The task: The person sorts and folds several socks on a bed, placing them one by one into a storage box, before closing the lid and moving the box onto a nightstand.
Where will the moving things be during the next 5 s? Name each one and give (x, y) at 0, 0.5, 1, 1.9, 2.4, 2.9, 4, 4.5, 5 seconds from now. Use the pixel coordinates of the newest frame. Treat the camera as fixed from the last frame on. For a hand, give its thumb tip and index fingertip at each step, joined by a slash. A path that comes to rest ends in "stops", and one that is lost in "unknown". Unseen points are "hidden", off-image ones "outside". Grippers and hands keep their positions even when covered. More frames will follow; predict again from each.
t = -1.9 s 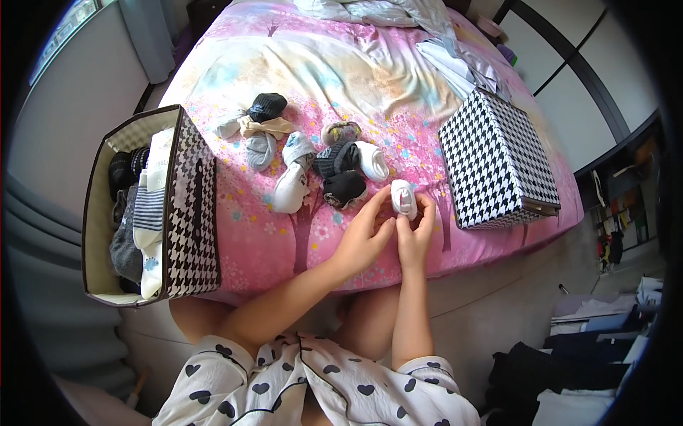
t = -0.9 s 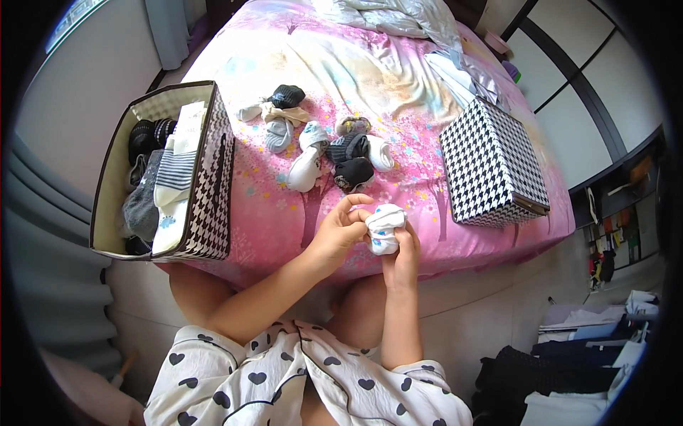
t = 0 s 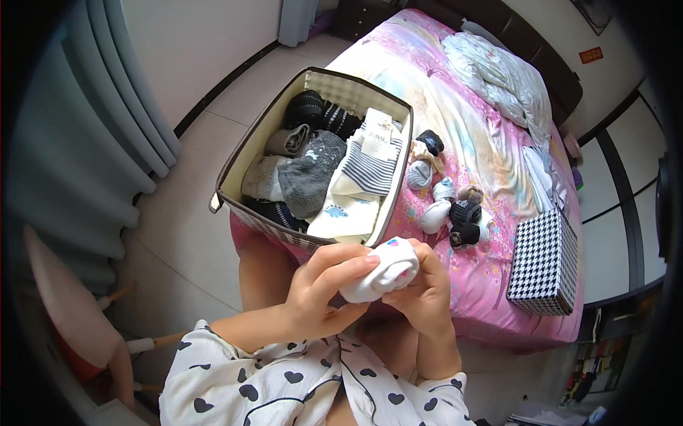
white sock roll with colorful spots: (382, 271) (266, 162) (261, 191) (269, 204) stops
white sock roll with small lettering: (483, 224) (483, 224) (483, 224) (483, 224) (483, 224) (483, 224) (478, 263) (462, 285) (456, 274)
left hand: (366, 295)/(375, 264) (260, 172)/(255, 145) (243, 176)/(263, 170) (264, 196)/(281, 196) (440, 301)/(476, 270) (466, 264)/(472, 241) (467, 271)/(473, 254) (455, 274)/(460, 275) (454, 261)/(458, 263)
right hand: (377, 300)/(399, 264) (305, 186)/(306, 149) (303, 198)/(294, 190) (315, 210)/(296, 183) (434, 277)/(438, 264) (473, 240)/(490, 231) (468, 276)/(478, 270) (477, 285)/(471, 280) (463, 277)/(456, 269)

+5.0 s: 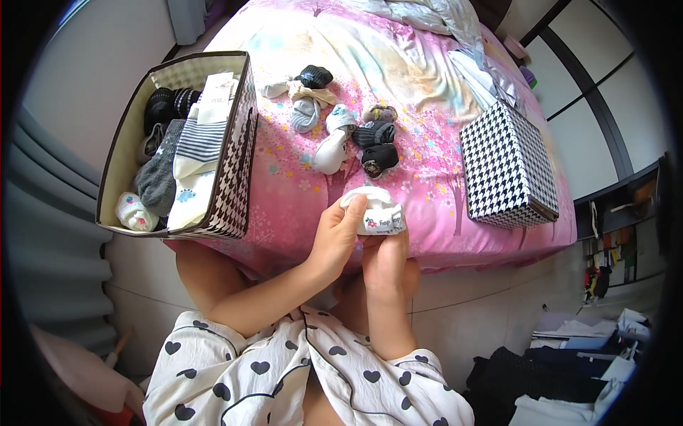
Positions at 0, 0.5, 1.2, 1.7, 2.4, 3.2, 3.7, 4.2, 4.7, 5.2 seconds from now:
white sock roll with small lettering: (375, 212) (370, 214) (270, 241) (121, 162) (131, 159) (134, 164) stops
black patterned sock roll: (380, 160) (380, 160) (380, 160) (380, 160) (380, 160) (380, 160) (380, 160) (382, 160) (382, 180) (375, 186)
left hand: (364, 198)/(376, 198) (365, 222)/(365, 198) (280, 298)/(284, 268) (132, 205)/(110, 164) (134, 197)/(142, 192) (167, 264)/(153, 212) (376, 220)/(377, 170) (373, 190)/(372, 157) (376, 200)/(376, 165) (365, 213)/(367, 172)
right hand: (392, 211)/(381, 204) (400, 221)/(395, 214) (285, 270)/(299, 216) (140, 174)/(138, 125) (168, 178)/(155, 170) (178, 226)/(128, 190) (362, 190)/(375, 158) (375, 179)/(403, 160) (390, 184)/(396, 169) (390, 193)/(391, 176)

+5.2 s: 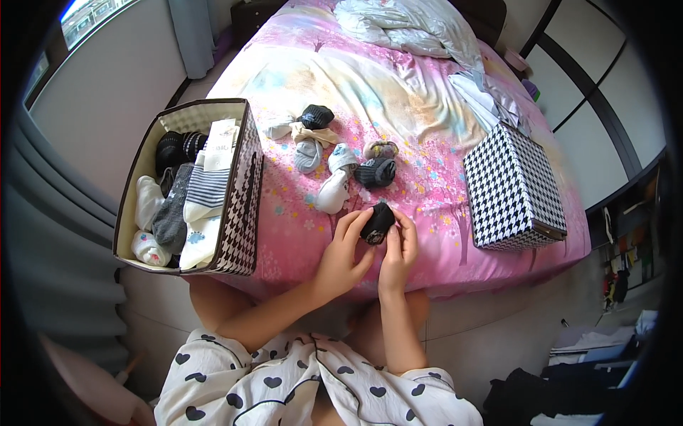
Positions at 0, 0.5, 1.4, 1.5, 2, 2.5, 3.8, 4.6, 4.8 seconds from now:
black patterned sock roll: (378, 223) (310, 259) (154, 175) (166, 167) (180, 185) (171, 175) stops
dark gray ribbed sock roll: (375, 173) (375, 173) (375, 173) (375, 173) (375, 173) (375, 173) (375, 173) (394, 204) (395, 210)
left hand: (369, 249)/(369, 210) (317, 304)/(292, 258) (153, 190)/(146, 154) (160, 176)/(155, 148) (169, 191)/(169, 180) (135, 192)/(142, 154) (380, 218)/(367, 184) (383, 222)/(375, 197) (384, 225)/(375, 199)
right hand: (393, 228)/(393, 211) (330, 266)/(327, 244) (168, 163)/(164, 157) (181, 154)/(179, 148) (193, 170)/(189, 170) (173, 186)/(150, 164) (383, 197)/(397, 173) (390, 213)/(403, 199) (388, 222)/(405, 203)

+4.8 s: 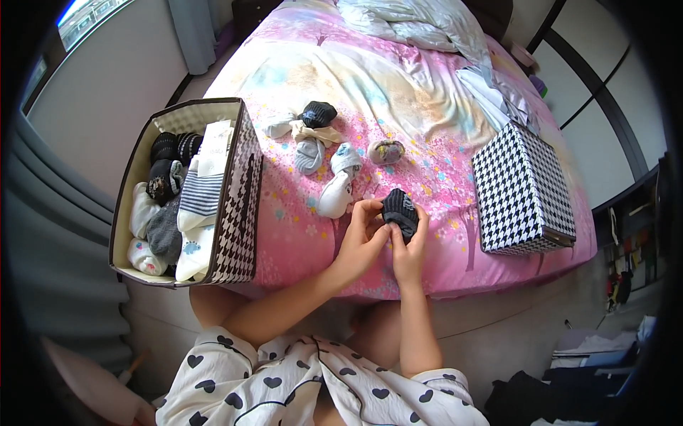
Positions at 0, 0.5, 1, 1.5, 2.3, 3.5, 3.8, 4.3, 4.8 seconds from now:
dark gray ribbed sock roll: (399, 214) (389, 238) (304, 295) (156, 315) (159, 266) (161, 257) stops
white sock roll with black print: (336, 196) (336, 196) (336, 196) (336, 196) (336, 196) (336, 196) (336, 196) (337, 203) (344, 214)
left hand: (388, 228)/(379, 202) (382, 251)/(377, 216) (304, 324)/(279, 282) (173, 328)/(153, 316) (151, 268)/(149, 268) (314, 321)/(292, 256) (350, 268)/(343, 221) (336, 223)/(331, 190) (334, 224)/(335, 202)
right hand: (392, 225)/(410, 205) (391, 246)/(407, 220) (322, 310)/(315, 269) (207, 327)/(160, 280) (181, 262)/(178, 251) (291, 269)/(277, 228) (338, 236)/(336, 217) (352, 219)/(352, 198) (347, 221)/(360, 196)

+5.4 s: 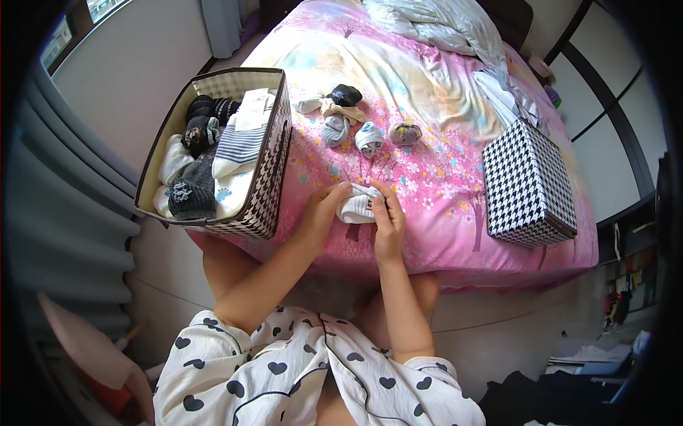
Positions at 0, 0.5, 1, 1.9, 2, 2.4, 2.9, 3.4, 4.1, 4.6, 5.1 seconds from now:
white sock roll with black print: (359, 204) (336, 224) (198, 173) (243, 93) (246, 97) (242, 91) (235, 92) stops
pale gray sock roll with blue pattern: (369, 138) (369, 138) (369, 138) (369, 138) (369, 138) (369, 138) (369, 138) (369, 138) (369, 138) (371, 148) (371, 163)
left hand: (347, 186)/(360, 190) (342, 260)/(342, 214) (197, 212)/(191, 169) (228, 96)/(235, 87) (228, 98)/(240, 90) (220, 90)/(237, 82) (205, 236)/(212, 142) (373, 194)/(371, 159) (366, 168)/(354, 144) (363, 176)/(353, 147) (363, 176)/(360, 154)
right hand: (375, 199)/(371, 185) (356, 212)/(355, 191) (215, 167)/(212, 129) (257, 88)/(247, 86) (257, 91)/(250, 89) (256, 82)/(246, 80) (246, 179)/(208, 147) (371, 191)/(373, 158) (366, 164)/(377, 145) (373, 162)/(389, 145) (377, 161)/(380, 158)

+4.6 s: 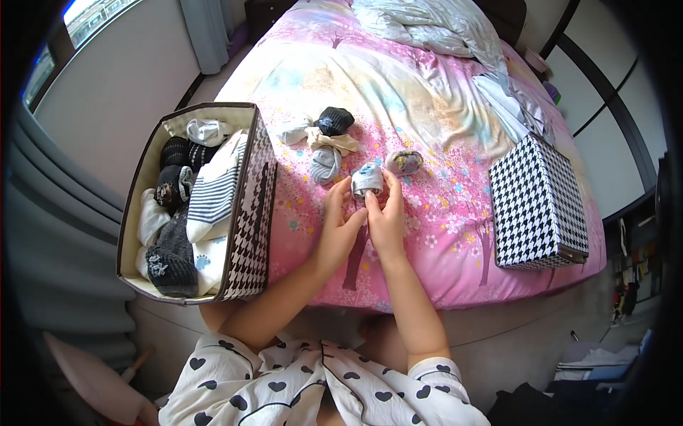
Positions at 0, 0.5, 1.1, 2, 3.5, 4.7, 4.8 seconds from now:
pale gray sock roll with blue pattern: (367, 181) (367, 199) (332, 263) (140, 233) (160, 226) stops
beige and gray sock roll: (404, 162) (404, 162) (404, 162) (404, 162) (404, 162) (402, 187) (406, 194)
left hand: (359, 212)/(347, 180) (360, 212)/(355, 187) (332, 286)/(321, 248) (144, 248)/(132, 222) (349, 280)/(370, 246) (396, 204)/(381, 175) (398, 207)/(385, 177)
right hand: (370, 195)/(387, 174) (375, 194)/(377, 189) (343, 258)/(351, 254) (168, 244)/(160, 226) (357, 243)/(352, 238) (406, 202)/(409, 180) (408, 207)/(416, 172)

